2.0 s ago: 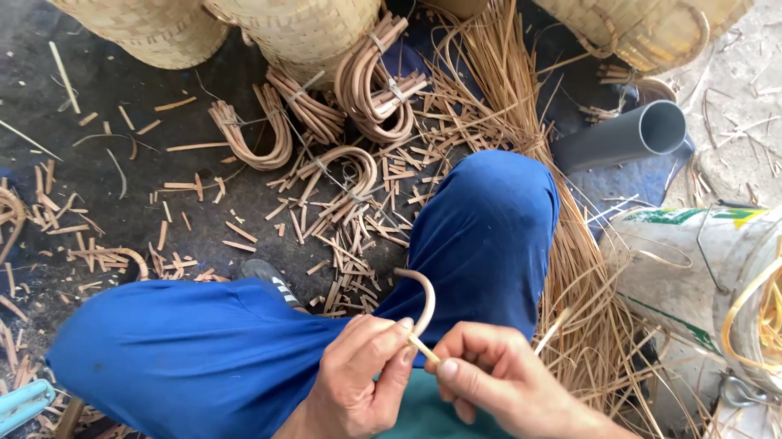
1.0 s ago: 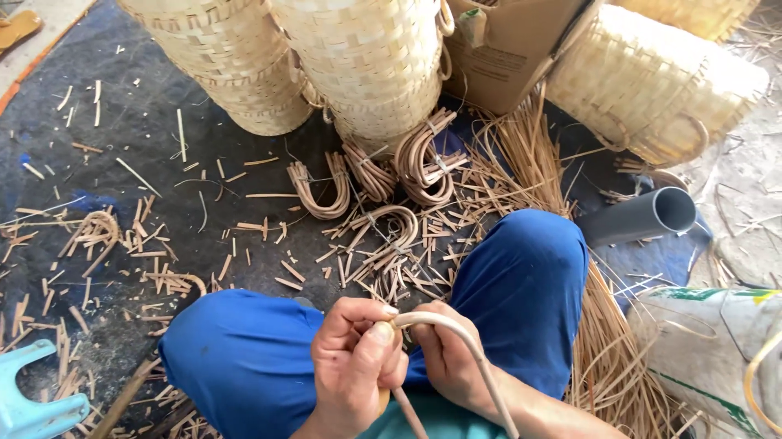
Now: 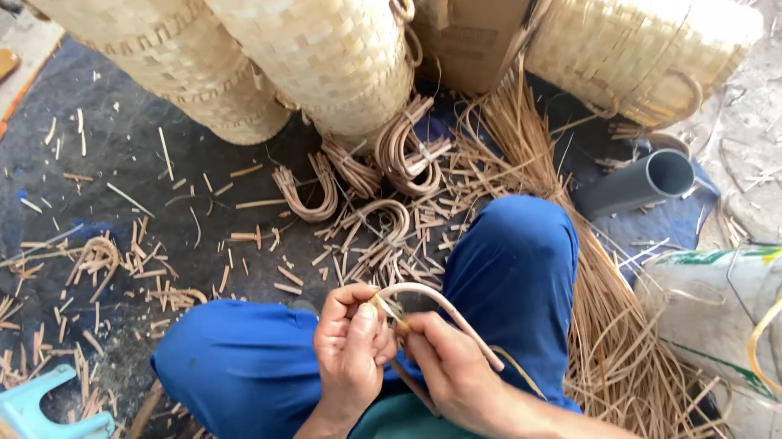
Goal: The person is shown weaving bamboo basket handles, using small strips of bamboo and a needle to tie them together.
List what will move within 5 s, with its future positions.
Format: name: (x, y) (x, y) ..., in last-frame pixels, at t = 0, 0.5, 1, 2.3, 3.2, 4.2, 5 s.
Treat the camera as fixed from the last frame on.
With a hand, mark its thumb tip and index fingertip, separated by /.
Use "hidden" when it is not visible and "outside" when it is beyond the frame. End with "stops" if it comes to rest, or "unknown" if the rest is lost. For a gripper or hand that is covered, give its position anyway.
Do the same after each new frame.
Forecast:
U-shaped bamboo handle: (407, 287) (372, 329) (391, 344) (357, 214) (364, 230) (386, 285) (387, 267)
thin yellow bamboo binding strip: (393, 315) (384, 346) (356, 320) (353, 249) (352, 263) (367, 265) (394, 313)
left hand: (367, 311)/(371, 297) (336, 346)/(340, 331) (357, 354)/(355, 354) (321, 239)/(327, 227) (328, 251)/(330, 240) (344, 291)/(353, 282) (375, 304)/(376, 279)
right hand: (412, 335)/(402, 328) (418, 342)/(418, 354) (367, 305)/(342, 296) (372, 272)/(365, 272) (366, 294)/(355, 288) (376, 248)/(370, 239) (400, 332)/(397, 313)

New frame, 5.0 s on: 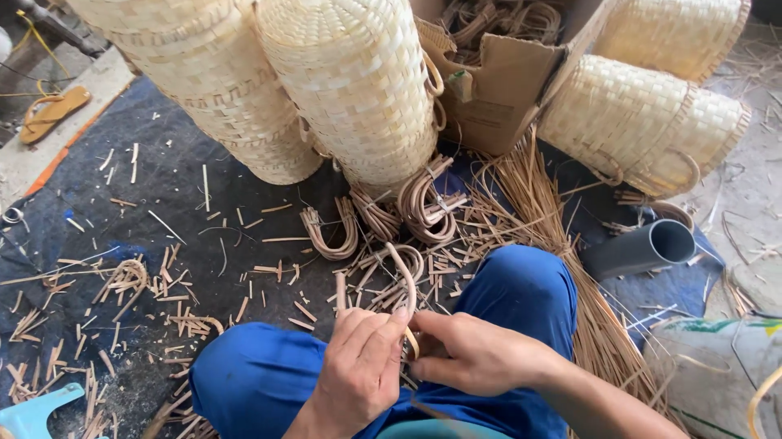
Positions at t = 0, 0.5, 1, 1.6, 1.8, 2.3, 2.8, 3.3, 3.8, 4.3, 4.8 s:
U-shaped bamboo handle: (411, 299) (402, 310) (406, 319) (388, 336) (389, 343) (366, 352) (354, 362) (368, 362) (353, 325) (372, 347) (362, 358)
thin yellow bamboo binding strip: (413, 343) (399, 338) (407, 341) (401, 331) (400, 339) (370, 361) (355, 370) (345, 360) (351, 351) (365, 343) (358, 362)
left hand: (398, 332)/(401, 309) (387, 348)/(392, 320) (395, 348)/(394, 334) (392, 342)/(390, 325) (387, 347)/(384, 337) (342, 360)/(348, 351) (331, 372)/(342, 362) (341, 368)/(343, 357) (331, 342)/(336, 329) (346, 357)/(352, 349) (338, 366)/(341, 354)
right hand: (416, 362)/(414, 344) (406, 339)/(402, 349) (419, 333)/(424, 349) (408, 335)/(409, 346) (407, 338)/(414, 340) (391, 360)/(387, 373) (369, 373)/(385, 389) (347, 354)/(358, 345) (368, 379)/(365, 366) (377, 334)/(375, 342) (378, 364)/(380, 371)

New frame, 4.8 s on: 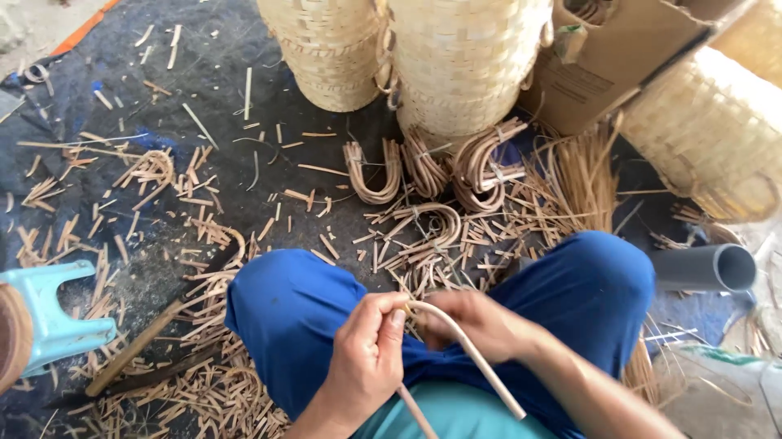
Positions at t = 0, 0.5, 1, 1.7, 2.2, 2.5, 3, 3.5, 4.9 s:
U-shaped bamboo handle: (428, 307) (427, 308) (404, 303) (429, 275) (391, 247) (423, 272) (443, 300) (423, 294) (464, 295)
thin yellow bamboo binding strip: (413, 310) (417, 323) (411, 297) (419, 299) (397, 292) (416, 312) (420, 299) (437, 288) (455, 284)
left hand: (400, 310)/(405, 298) (400, 314)/(405, 301) (407, 313)/(406, 301) (400, 287)/(407, 269) (359, 260)/(361, 244) (390, 284)/(396, 269) (415, 301)/(422, 292) (435, 296)/(433, 280) (440, 298)/(440, 289)
right hand: (429, 316)/(426, 324) (432, 332)/(426, 348) (432, 318)/(420, 300) (423, 329)/(424, 328) (445, 342)/(446, 328) (429, 346)/(411, 306) (433, 299)/(430, 298) (462, 315)/(449, 286) (473, 289)/(474, 269)

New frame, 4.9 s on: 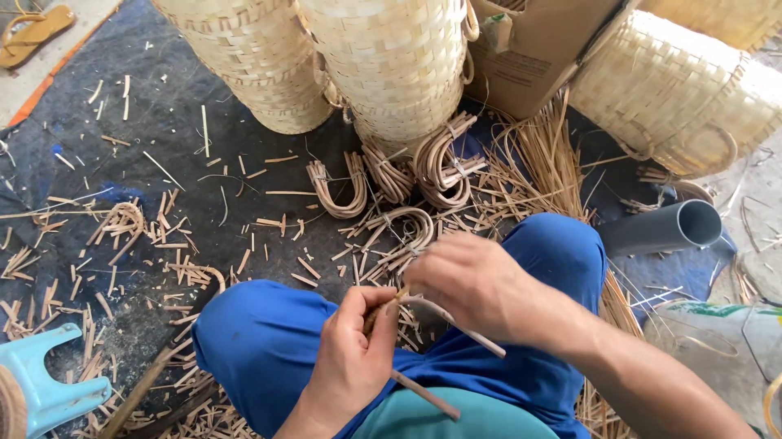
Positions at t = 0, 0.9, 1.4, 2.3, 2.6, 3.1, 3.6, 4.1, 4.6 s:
U-shaped bamboo handle: (418, 301) (386, 279) (418, 315) (396, 288) (389, 292) (421, 317) (415, 297) stops
thin yellow bamboo binding strip: (402, 294) (383, 303) (401, 296) (388, 318) (385, 313) (404, 305) (402, 311) (411, 306) (399, 320)
left hand: (394, 308)/(394, 299) (358, 294)/(362, 282) (387, 321)/(391, 315) (365, 303)/(369, 291) (358, 303)/(363, 293) (391, 321)/(396, 316) (389, 308)/(391, 293) (384, 305)/(390, 292) (382, 306)/(394, 296)
right hand: (414, 297)/(412, 278) (403, 327)/(395, 326) (405, 277)/(403, 282) (406, 348)/(399, 345) (410, 333)/(404, 341) (405, 298)/(408, 302) (411, 342)/(417, 331) (420, 319)/(408, 331) (406, 348)/(405, 344)

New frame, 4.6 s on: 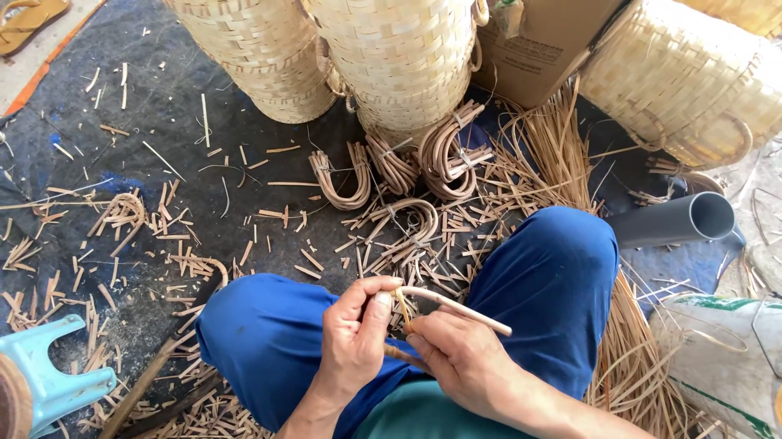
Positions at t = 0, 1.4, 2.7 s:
U-shaped bamboo handle: (418, 291) (448, 285) (416, 282)
thin yellow bamboo binding strip: (404, 312) (430, 304) (406, 305)
left hand: (387, 298)/(399, 288) (420, 303)/(422, 283) (392, 300)/(395, 289)
right hand: (412, 341)/(410, 337) (443, 315)/(435, 335) (420, 324)/(415, 316)

